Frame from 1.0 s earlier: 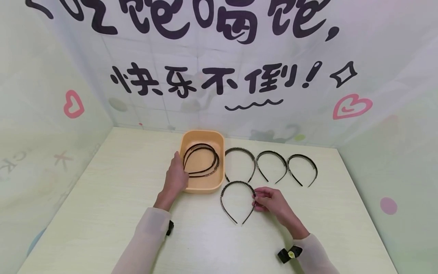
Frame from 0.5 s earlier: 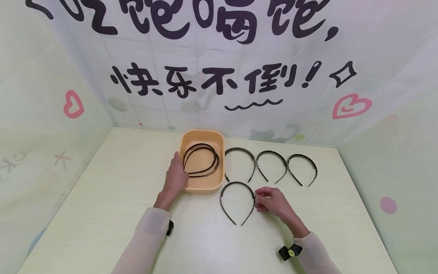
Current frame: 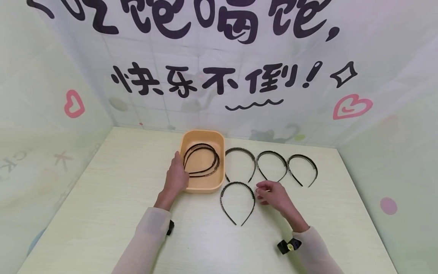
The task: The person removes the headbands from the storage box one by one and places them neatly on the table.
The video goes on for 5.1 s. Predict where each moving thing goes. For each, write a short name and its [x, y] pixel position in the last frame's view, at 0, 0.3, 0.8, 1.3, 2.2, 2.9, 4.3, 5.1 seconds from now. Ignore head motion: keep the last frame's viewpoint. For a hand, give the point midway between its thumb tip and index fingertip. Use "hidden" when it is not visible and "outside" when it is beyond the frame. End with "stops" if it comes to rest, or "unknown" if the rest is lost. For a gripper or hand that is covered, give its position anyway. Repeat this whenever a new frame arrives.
right hand: [250, 188] [244, 180] [226, 167] [209, 162] [201, 157] [200, 157] [200, 159] [209, 154]

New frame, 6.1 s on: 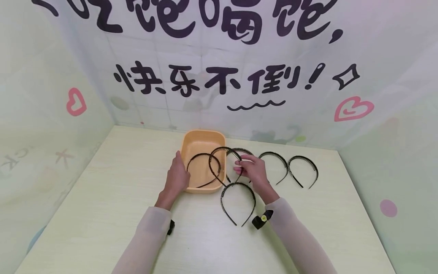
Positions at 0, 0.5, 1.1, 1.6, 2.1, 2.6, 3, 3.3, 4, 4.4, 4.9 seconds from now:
black long-toothed headband: [226, 166] [238, 174] [251, 185] [262, 190] [268, 195] [272, 198] [273, 200] stops
right hand: [233, 159] [246, 167] [259, 178] [271, 185] [275, 188] [280, 192] [281, 192] [282, 192] [282, 194] [282, 195] [281, 186]

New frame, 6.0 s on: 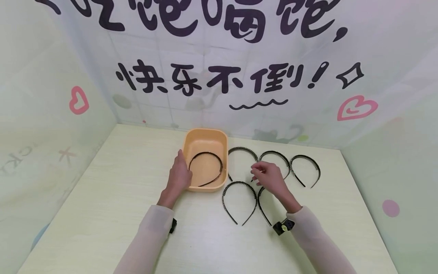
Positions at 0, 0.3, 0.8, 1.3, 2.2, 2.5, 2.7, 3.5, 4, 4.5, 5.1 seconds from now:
thin black headband: [206, 168] [206, 168] [206, 168] [206, 168] [203, 162] [203, 156] [203, 153] [205, 153] [206, 160] [207, 160] [234, 162]
right hand: [245, 169] [233, 164] [213, 164] [204, 162] [206, 157] [207, 154] [208, 153] [210, 150] [211, 153] [216, 153] [244, 159]

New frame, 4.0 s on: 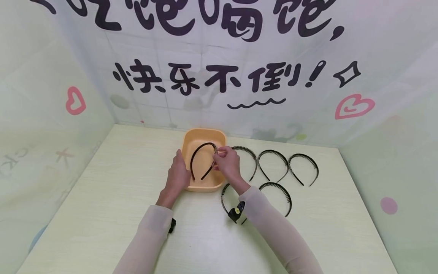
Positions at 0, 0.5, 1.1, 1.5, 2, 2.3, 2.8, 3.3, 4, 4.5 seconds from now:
thin black headband: [204, 160] [206, 159] [232, 162] [252, 168] [273, 180] [283, 184] [295, 191] [306, 197] [311, 204] [310, 206]
right hand: [209, 152] [214, 153] [242, 158] [263, 165] [284, 175] [293, 180] [305, 187] [315, 195] [321, 199] [319, 201]

